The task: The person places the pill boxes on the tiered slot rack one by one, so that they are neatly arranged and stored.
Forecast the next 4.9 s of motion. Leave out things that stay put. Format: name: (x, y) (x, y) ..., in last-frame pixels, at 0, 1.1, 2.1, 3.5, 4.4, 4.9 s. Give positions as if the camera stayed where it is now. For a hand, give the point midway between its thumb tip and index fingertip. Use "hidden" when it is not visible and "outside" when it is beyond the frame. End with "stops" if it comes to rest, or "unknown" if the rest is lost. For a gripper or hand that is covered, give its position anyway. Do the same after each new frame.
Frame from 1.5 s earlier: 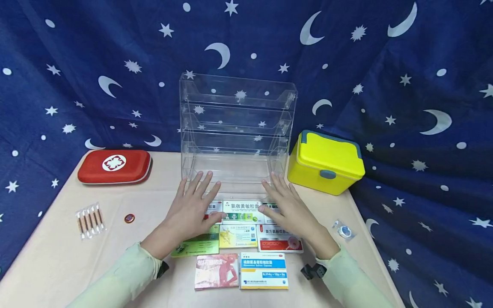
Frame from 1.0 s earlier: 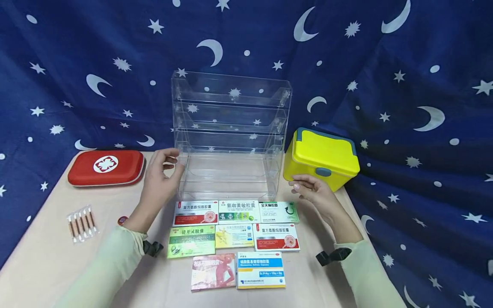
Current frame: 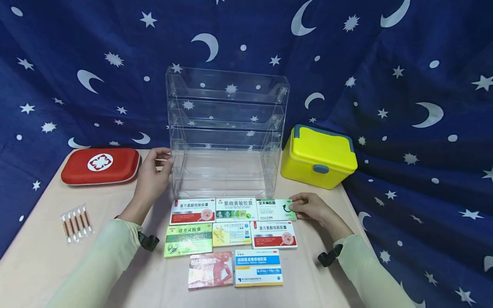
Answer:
white and green pill box with circular arrow: (276, 210) (279, 187) (206, 64) (197, 81) stops
right hand: (295, 204) (305, 183) (234, 56) (225, 70) (299, 216) (295, 226)

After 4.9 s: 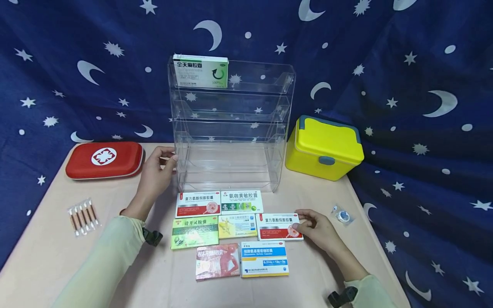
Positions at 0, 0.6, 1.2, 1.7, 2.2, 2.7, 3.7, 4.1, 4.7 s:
white and red pill box: (280, 227) (281, 226) (282, 223) (282, 213) (266, 121) (263, 55) (263, 69) (263, 73) (263, 73)
right hand: (300, 219) (302, 219) (308, 220) (310, 210) (300, 120) (295, 44) (293, 51) (305, 78) (302, 213)

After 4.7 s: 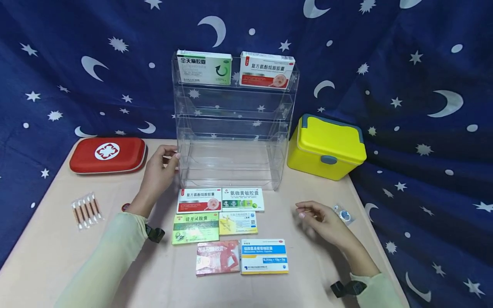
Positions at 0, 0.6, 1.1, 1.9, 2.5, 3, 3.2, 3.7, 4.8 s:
blue and white pill box: (264, 256) (264, 256) (265, 255) (268, 250) (266, 246) (244, 192) (234, 156) (205, 85) (206, 97)
right hand: (303, 212) (285, 247) (286, 244) (291, 245) (291, 242) (273, 185) (263, 148) (234, 74) (228, 85)

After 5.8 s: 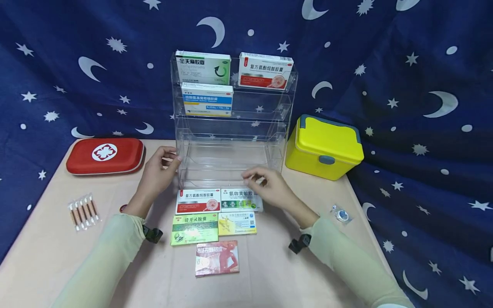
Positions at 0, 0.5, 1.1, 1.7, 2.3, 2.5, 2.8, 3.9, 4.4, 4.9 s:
glossy red pill box: (217, 258) (217, 258) (217, 260) (222, 254) (221, 258) (222, 258) (228, 224) (267, 87) (263, 99) (264, 101)
right hand: (248, 179) (239, 247) (235, 254) (241, 247) (243, 254) (244, 255) (255, 219) (291, 77) (284, 90) (287, 91)

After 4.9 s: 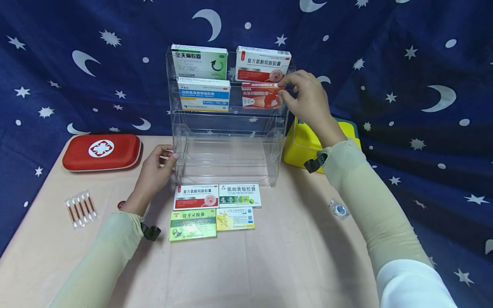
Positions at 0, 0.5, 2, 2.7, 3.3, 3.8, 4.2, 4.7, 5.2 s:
yellow and white pill box: (236, 218) (236, 218) (237, 225) (237, 224) (240, 221) (241, 225) (241, 204) (218, 138) (202, 116)
right hand: (285, 86) (287, 92) (255, 221) (256, 220) (260, 221) (261, 227) (262, 203) (241, 134) (223, 111)

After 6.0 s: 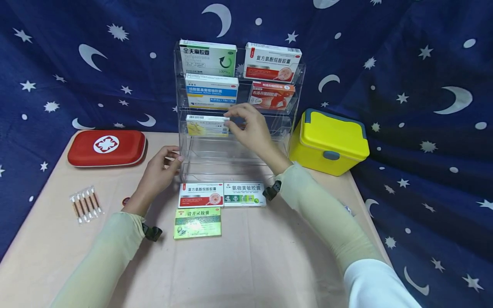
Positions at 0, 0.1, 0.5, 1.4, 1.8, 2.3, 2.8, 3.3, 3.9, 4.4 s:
white pill box with green picture strip: (244, 194) (244, 194) (244, 194) (248, 201) (247, 202) (250, 197) (249, 201) (253, 181) (265, 114) (264, 121)
right hand: (230, 119) (234, 125) (254, 189) (265, 200) (268, 196) (273, 195) (274, 201) (281, 180) (292, 103) (289, 112)

